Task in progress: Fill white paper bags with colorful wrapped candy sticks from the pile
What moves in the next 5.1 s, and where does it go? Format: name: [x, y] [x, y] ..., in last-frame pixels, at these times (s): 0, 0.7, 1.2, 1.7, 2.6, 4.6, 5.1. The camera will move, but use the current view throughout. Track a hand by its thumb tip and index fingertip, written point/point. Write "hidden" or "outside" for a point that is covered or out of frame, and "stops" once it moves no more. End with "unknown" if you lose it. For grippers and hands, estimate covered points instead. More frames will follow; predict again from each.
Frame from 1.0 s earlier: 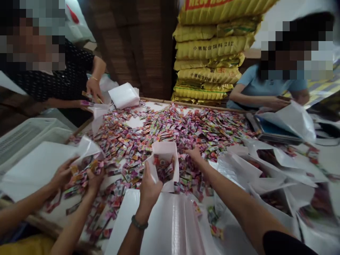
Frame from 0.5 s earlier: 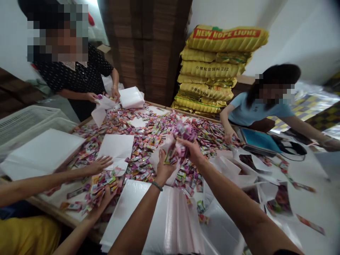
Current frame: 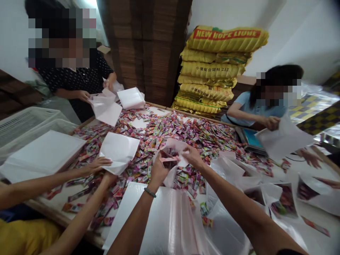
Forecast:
white paper bag: [171, 157] [172, 160] [175, 159] [175, 164] [180, 159] [207, 154] [224, 156]
handful of wrapped candy sticks: hidden [179, 176] [206, 150] [178, 157] [179, 160] hidden hidden
left hand: [168, 166]/[164, 149] [164, 168]/[158, 151] [168, 170]/[160, 149] [174, 167]/[169, 150] [170, 165]/[172, 150] [216, 159]/[213, 144] [240, 148]/[234, 142]
right hand: [180, 153]/[182, 151] [177, 178]/[181, 170] [209, 144]/[211, 141] [182, 155]/[184, 156] [192, 156]/[197, 166] [216, 150]/[214, 145] [239, 142]/[237, 137]

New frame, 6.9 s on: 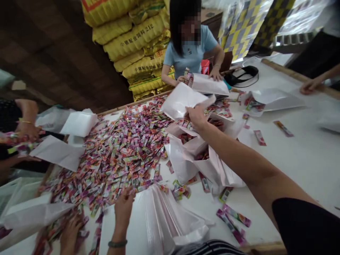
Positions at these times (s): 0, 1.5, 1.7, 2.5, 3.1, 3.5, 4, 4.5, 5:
white paper bag: [184, 101] [200, 122] [200, 122] [200, 122] [200, 122] hidden hidden hidden hidden
white paper bag: hidden [121, 233] [121, 233] [124, 232] [123, 228] [117, 233] [108, 226] [95, 198] [93, 188]
handful of wrapped candy sticks: hidden hidden hidden [154, 167] [143, 187] [135, 201] [127, 199] [106, 189] [92, 186]
left hand: [134, 191]/[134, 187] [139, 224]/[138, 220] [143, 224]/[139, 221] [143, 223]/[147, 205] [138, 219]/[140, 202] [139, 210]/[136, 197] [132, 211]/[121, 193] [111, 202]/[96, 189] [94, 203]/[81, 191]

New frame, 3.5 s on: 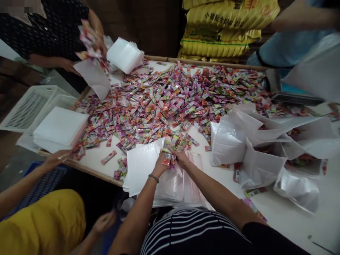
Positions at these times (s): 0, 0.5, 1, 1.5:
white paper bag: [150, 164] [152, 156] [149, 128] [143, 117]
handful of wrapped candy sticks: [173, 149] [174, 143] [158, 125] [139, 116]
left hand: [170, 158]/[168, 147] [172, 155]/[163, 136] [159, 138]/[146, 120] [139, 131]/[128, 115]
right hand: [169, 149]/[171, 145] [170, 144]/[170, 144] [160, 136]/[166, 126] [165, 114]/[160, 95]

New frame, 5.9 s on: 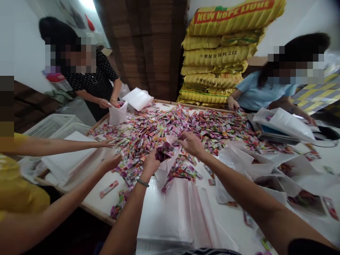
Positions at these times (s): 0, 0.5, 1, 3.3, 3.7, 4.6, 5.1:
white paper bag: [167, 159] [169, 157] [179, 168] [254, 138] [254, 143] [259, 148] [254, 149]
white paper bag: [230, 181] [230, 181] [230, 181] [230, 181] [230, 181] [234, 171] [222, 160]
right hand: [179, 143]/[180, 139] [179, 136]/[177, 135] [190, 152]/[191, 157] [263, 143]/[258, 146] [246, 143]/[250, 141] [266, 159]/[264, 152] [264, 155]/[264, 148]

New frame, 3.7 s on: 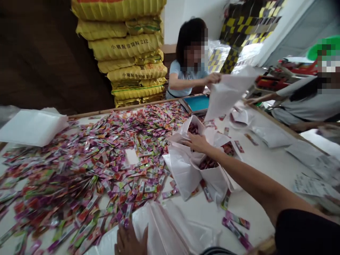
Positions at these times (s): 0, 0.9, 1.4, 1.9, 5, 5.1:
white paper bag: [190, 131] [198, 131] [195, 135] stops
white paper bag: [184, 171] [187, 167] [171, 169] [173, 168] [186, 152] [186, 152]
left hand: [141, 227]/[127, 221] [181, 153]/[174, 151] [159, 161]/[158, 164] [162, 155]/[149, 152] [141, 237]/[127, 235] [141, 236]/[126, 235]
right hand: [182, 141]/[185, 136] [202, 145]/[198, 138] [198, 146]/[196, 138] [171, 164]/[169, 164] [195, 124]/[195, 119] [184, 137]/[182, 129]

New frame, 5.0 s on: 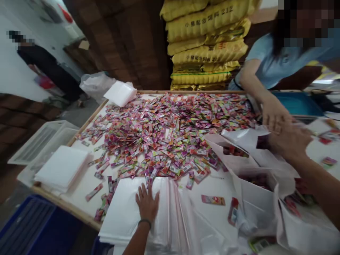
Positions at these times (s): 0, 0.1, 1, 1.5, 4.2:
right hand: [262, 122]/[266, 117] [234, 133]/[236, 123] [179, 116]/[187, 113] [154, 127]/[157, 125] [182, 158]/[187, 157]

